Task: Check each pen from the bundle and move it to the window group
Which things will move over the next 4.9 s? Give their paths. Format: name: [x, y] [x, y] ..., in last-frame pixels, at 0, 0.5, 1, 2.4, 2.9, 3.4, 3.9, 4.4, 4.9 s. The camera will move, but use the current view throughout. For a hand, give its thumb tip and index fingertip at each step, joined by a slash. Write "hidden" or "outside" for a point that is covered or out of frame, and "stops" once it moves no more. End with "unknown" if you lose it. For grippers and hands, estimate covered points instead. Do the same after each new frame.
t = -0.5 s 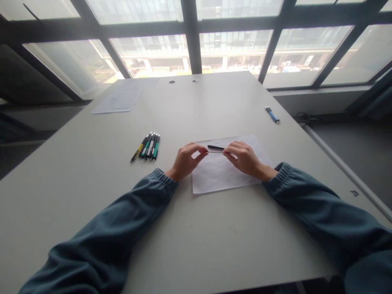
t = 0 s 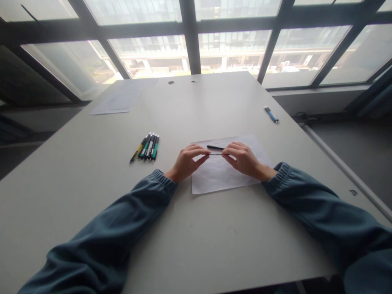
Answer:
black pen (barrel): [216, 148] [216, 148] [216, 148] [231, 138] [233, 137] [223, 145] [220, 147] stops
thin pen refill: [216, 154] [216, 158] [216, 157] [204, 138] [205, 139] [205, 146] hidden hidden hidden
left hand: [210, 157]/[212, 154] [213, 160]/[213, 161] [210, 158]/[211, 160] [197, 143]/[197, 145] [197, 143]/[197, 144] [202, 148]/[202, 148] [207, 152]/[205, 146] stops
right hand: [224, 155]/[223, 158] [222, 158]/[222, 163] [224, 154]/[221, 156] [237, 141]/[234, 140] [240, 140]/[237, 138] [232, 145]/[229, 144] [230, 147]/[227, 146] stops

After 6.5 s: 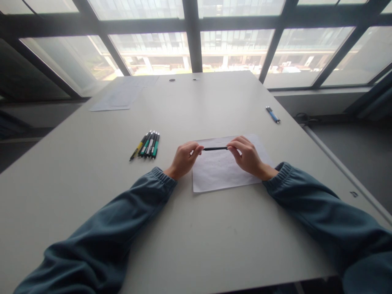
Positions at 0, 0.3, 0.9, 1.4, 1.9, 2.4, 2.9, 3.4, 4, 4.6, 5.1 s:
left hand: [204, 147]/[199, 157] [205, 148]/[201, 155] [208, 150]/[205, 149] [206, 149]/[203, 143] [204, 147]/[198, 159] [209, 151]/[204, 151] [211, 154]/[207, 145] [203, 146]/[199, 158] [207, 149]/[203, 153] [212, 157]/[208, 141] [202, 145]/[200, 157]

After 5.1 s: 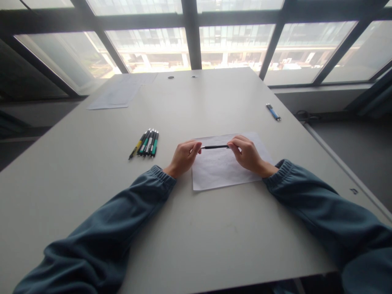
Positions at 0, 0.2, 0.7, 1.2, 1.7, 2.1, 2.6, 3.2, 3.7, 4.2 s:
black pen (barrel): [218, 146] [218, 147] [219, 145] [219, 145] [218, 146] [222, 143] [238, 147] [243, 151] [247, 144] [243, 139]
left hand: [201, 143]/[199, 155] [203, 144]/[199, 156] [206, 147]/[204, 147] [207, 148]/[203, 150] [207, 149]/[204, 152] [208, 151]/[206, 149] [205, 150]/[207, 153] [208, 153]/[208, 158] [205, 154]/[210, 148] [207, 155]/[211, 149]
right hand: [229, 144]/[228, 150] [229, 144]/[229, 150] [230, 144]/[229, 150] [230, 144]/[229, 149] [229, 144]/[227, 149] [231, 139]/[230, 136] [250, 123]/[246, 134] [247, 128]/[243, 129] [252, 126]/[242, 132] [241, 134]/[243, 135]

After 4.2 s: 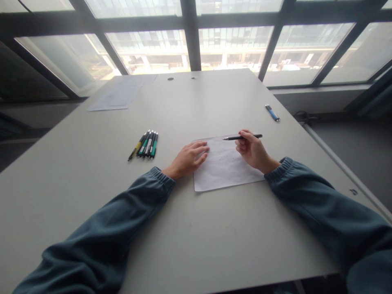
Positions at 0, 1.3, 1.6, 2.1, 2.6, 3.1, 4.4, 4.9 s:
black pen (barrel): [243, 138] [238, 149] [237, 149] [239, 147] [239, 146] [223, 153] [217, 141] [214, 141]
left hand: [207, 155]/[211, 150] [211, 160]/[213, 148] [211, 160]/[213, 148] [210, 160]/[212, 148] [205, 147]/[207, 142] [212, 158]/[212, 154] [203, 146]/[202, 143] [199, 141]/[197, 139]
right hand: [240, 133]/[242, 135] [221, 157]/[229, 157] [221, 156]/[229, 157] [222, 152]/[230, 155] [230, 141]/[228, 145] [224, 152]/[217, 152] [235, 135]/[231, 137] [227, 143]/[226, 142]

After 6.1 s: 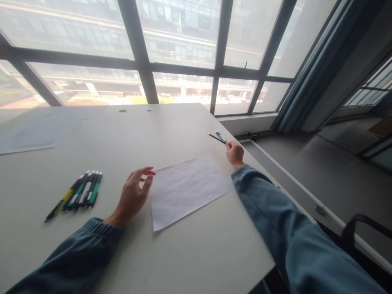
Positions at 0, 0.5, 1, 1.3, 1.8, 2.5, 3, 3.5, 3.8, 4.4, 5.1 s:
black pen (barrel): [218, 139] [220, 147] [219, 147] [220, 144] [220, 139] [220, 139] [220, 139] [220, 139] [217, 141] stops
left hand: [152, 176]/[154, 169] [158, 180]/[159, 174] [158, 181]/[161, 176] [158, 182]/[161, 179] [158, 182]/[162, 179] [158, 182]/[162, 181] [158, 182]/[162, 182] [158, 184]/[162, 183] [161, 189]/[164, 182] [158, 191]/[161, 186] [69, 187]/[70, 188]
right hand: [228, 144]/[226, 145] [227, 153]/[225, 153] [226, 154]/[225, 155] [224, 151]/[224, 152] [224, 146]/[224, 146] [225, 145]/[224, 146] [225, 145]/[225, 146] [225, 144]/[224, 146] [208, 152]/[204, 151] [187, 176]/[184, 179] [185, 179]/[182, 181]

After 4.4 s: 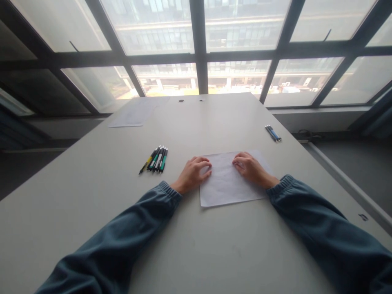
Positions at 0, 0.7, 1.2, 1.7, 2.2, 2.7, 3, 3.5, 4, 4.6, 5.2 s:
yellow and black pen: [149, 161] [149, 161] [165, 158] [188, 153] [223, 161] [226, 158] stops
left hand: [211, 171]/[212, 167] [154, 151]/[154, 152] [149, 159]/[150, 156] [189, 149]/[188, 145] [219, 164]/[215, 159] [212, 162]/[211, 158] [211, 161]/[211, 159] stops
right hand: [236, 164]/[232, 166] [234, 166]/[230, 167] [232, 165]/[230, 167] [235, 162]/[231, 163] [237, 159]/[235, 160] [242, 157]/[240, 154] [242, 157]/[242, 155] stops

